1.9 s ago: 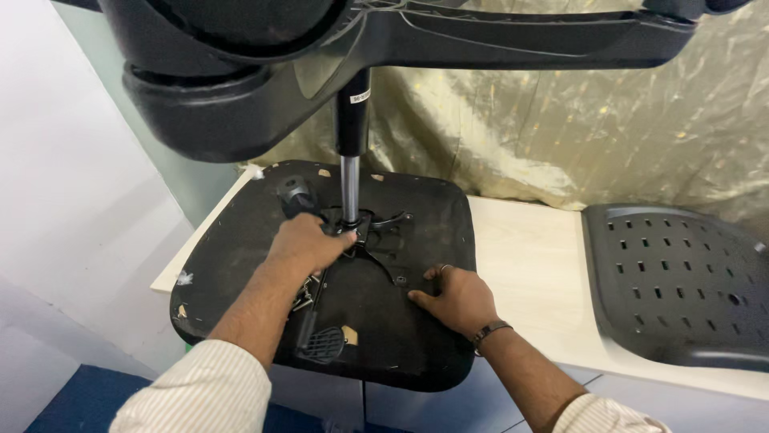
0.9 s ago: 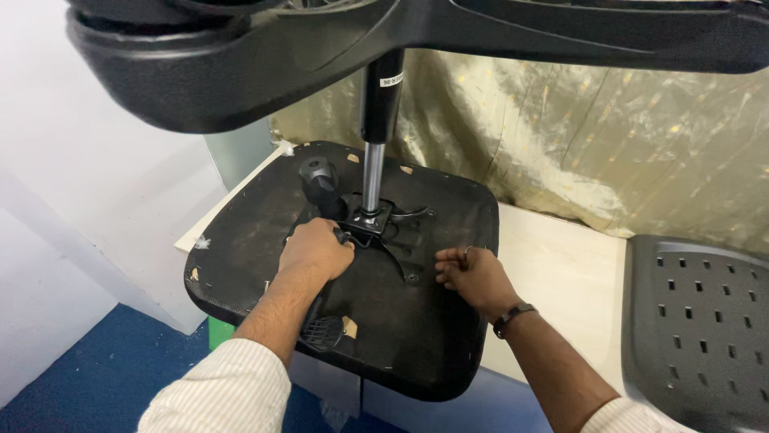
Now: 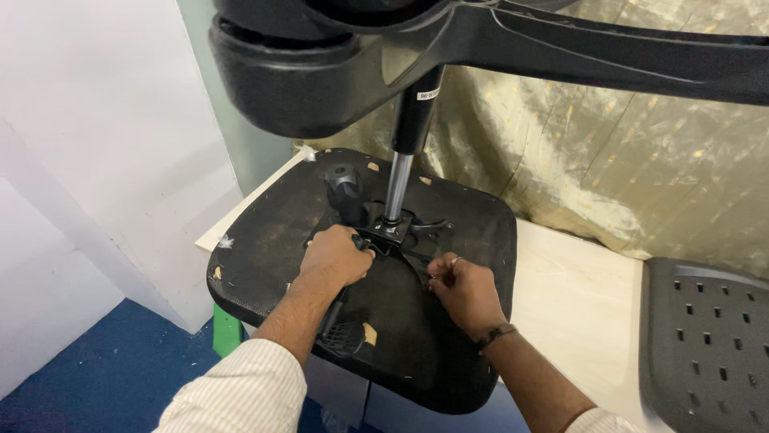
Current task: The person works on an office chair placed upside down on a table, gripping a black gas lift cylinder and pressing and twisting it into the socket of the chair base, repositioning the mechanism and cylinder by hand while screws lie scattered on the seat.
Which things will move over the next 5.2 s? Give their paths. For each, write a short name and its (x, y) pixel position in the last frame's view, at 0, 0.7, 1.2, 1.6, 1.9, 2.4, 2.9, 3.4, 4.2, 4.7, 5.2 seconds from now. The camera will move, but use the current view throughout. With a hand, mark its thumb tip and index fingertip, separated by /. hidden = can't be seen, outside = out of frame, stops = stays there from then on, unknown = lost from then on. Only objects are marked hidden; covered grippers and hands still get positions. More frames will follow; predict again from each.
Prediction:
black-handled screwdriver: (359, 243) (362, 245) (365, 245) (361, 246) (357, 248) (345, 230) (463, 209) (487, 208) (460, 220) (448, 220) (448, 229)
brass-colored screw: (445, 287) (432, 289) stops
left hand: (371, 256)/(361, 251) (371, 259)/(361, 250) (374, 259)/(362, 248) (372, 259)/(363, 248) (369, 263)/(363, 263) (369, 225)/(354, 227) (480, 205)/(483, 176) (427, 284)/(434, 268) (436, 279)/(432, 277) (435, 278)/(430, 279) (445, 266)/(436, 255)
right hand: (433, 283)/(435, 274) (436, 287)/(445, 280) (427, 290)/(435, 281) (431, 293)/(437, 293) (430, 296)/(438, 288) (434, 287)/(437, 283) (453, 239)/(450, 212) (464, 213)/(502, 164) (438, 230)/(459, 190) (435, 226)/(447, 183) (411, 238)/(451, 220)

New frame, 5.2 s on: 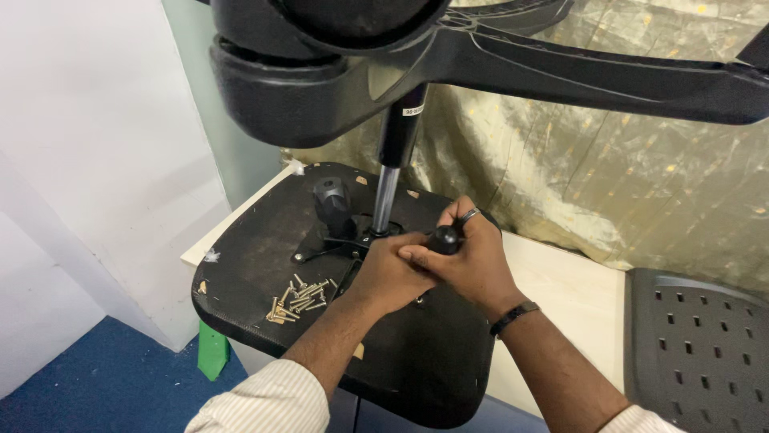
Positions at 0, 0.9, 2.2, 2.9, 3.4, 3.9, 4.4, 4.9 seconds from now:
left hand: (440, 279)/(431, 269) (438, 259)/(436, 241) (420, 179)/(394, 152) (425, 150)/(405, 124) (417, 155)/(402, 129) (414, 150)/(405, 124) (446, 252)/(439, 232) (459, 257)/(456, 225)
right hand: (407, 252)/(446, 234) (424, 233)/(431, 217) (436, 243)/(445, 216) (437, 237)/(441, 212) (438, 233)/(439, 205) (440, 229)/(435, 200) (427, 234)/(458, 220) (452, 230)/(446, 218)

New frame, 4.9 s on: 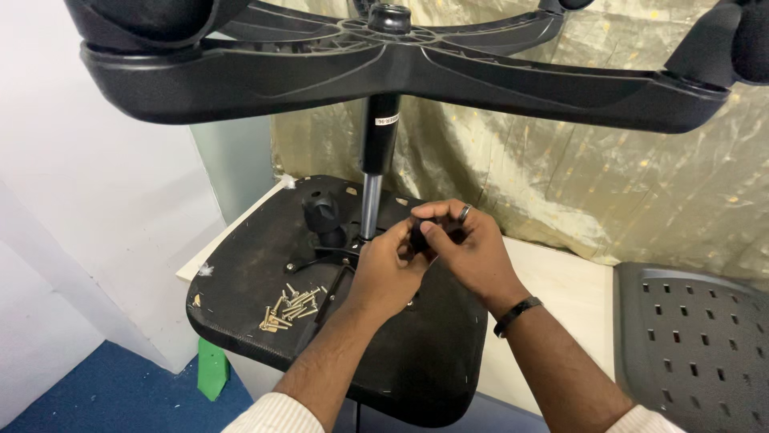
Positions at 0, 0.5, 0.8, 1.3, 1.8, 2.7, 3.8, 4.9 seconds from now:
left hand: (432, 255)/(429, 224) (425, 256)/(399, 201) (428, 261)/(399, 205) (429, 257)/(419, 238) (432, 264)/(409, 228) (415, 263)/(407, 219) (423, 259)/(419, 234) (423, 258)/(411, 234)
right hand: (423, 228)/(417, 218) (411, 232)/(418, 216) (416, 232)/(416, 218) (410, 233)/(414, 218) (418, 240)/(412, 219) (418, 250)/(409, 211) (421, 247)/(417, 222) (411, 244)/(404, 219)

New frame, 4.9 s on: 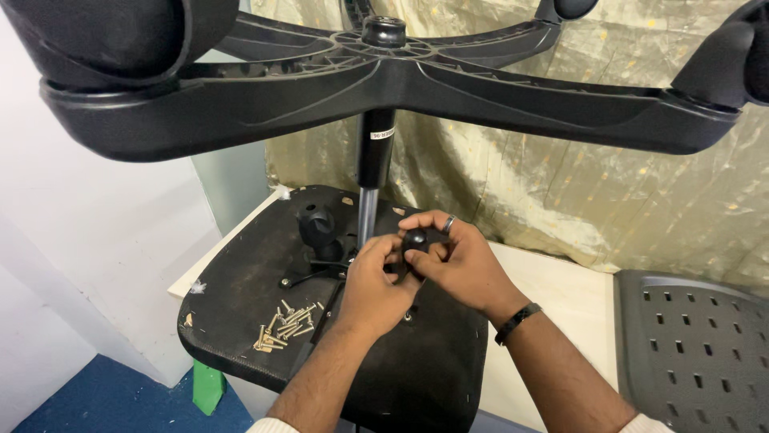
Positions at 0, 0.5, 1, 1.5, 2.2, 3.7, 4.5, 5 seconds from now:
left hand: (421, 271)/(409, 247) (423, 272)/(406, 221) (423, 272)/(415, 234) (419, 269)/(413, 240) (418, 270)/(394, 220) (413, 260)/(400, 216) (415, 262)/(412, 244) (413, 262)/(410, 226)
right hand: (409, 258)/(402, 232) (409, 253)/(407, 231) (411, 241)/(410, 224) (410, 248)/(412, 224) (404, 243)/(417, 230) (408, 245)/(417, 211) (400, 234)/(403, 221) (397, 241)/(412, 228)

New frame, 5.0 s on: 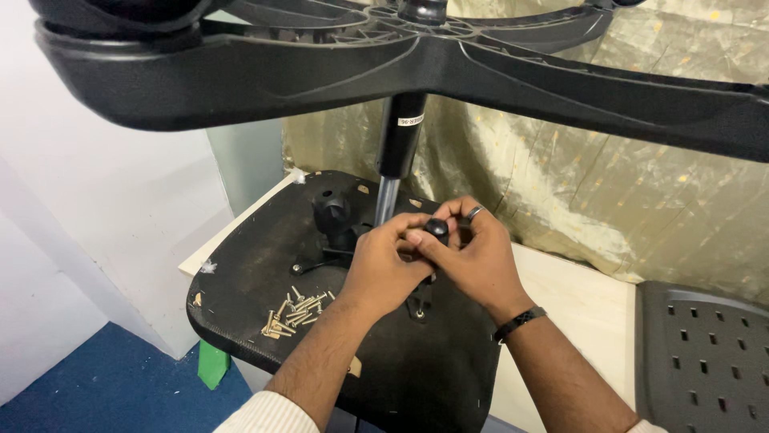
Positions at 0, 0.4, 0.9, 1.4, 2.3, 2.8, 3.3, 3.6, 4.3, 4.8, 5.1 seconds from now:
left hand: (433, 260)/(432, 221) (443, 264)/(432, 208) (440, 260)/(428, 208) (431, 258)/(427, 226) (441, 260)/(427, 210) (437, 254)/(432, 206) (442, 264)/(435, 214) (448, 268)/(432, 214) stops
right hand: (417, 236)/(434, 223) (429, 248)/(443, 209) (445, 242)/(449, 197) (425, 242)/(436, 215) (431, 237)/(442, 218) (437, 236)/(436, 224) (433, 241)/(444, 223) (440, 244)/(451, 222) (439, 245)/(448, 225) (442, 243)/(443, 222) (435, 248)/(451, 227)

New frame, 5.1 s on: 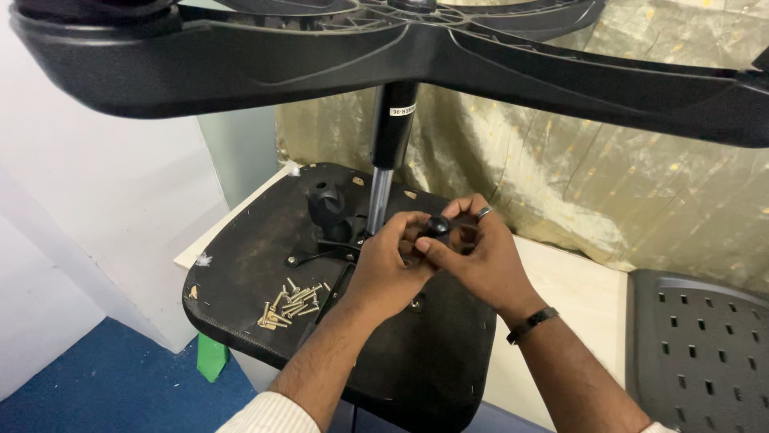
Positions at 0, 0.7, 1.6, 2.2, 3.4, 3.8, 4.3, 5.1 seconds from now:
left hand: (440, 259)/(429, 222) (444, 267)/(424, 215) (435, 260)/(423, 214) (436, 263)/(431, 237) (430, 251)/(426, 203) (431, 248)/(427, 198) (434, 255)/(421, 217) (439, 252)/(432, 221)
right hand: (427, 243)/(442, 221) (423, 246)/(439, 224) (428, 246)/(442, 216) (422, 244)/(435, 207) (418, 231)/(429, 218) (426, 231)/(430, 202) (417, 233)/(443, 217) (419, 234)/(430, 213)

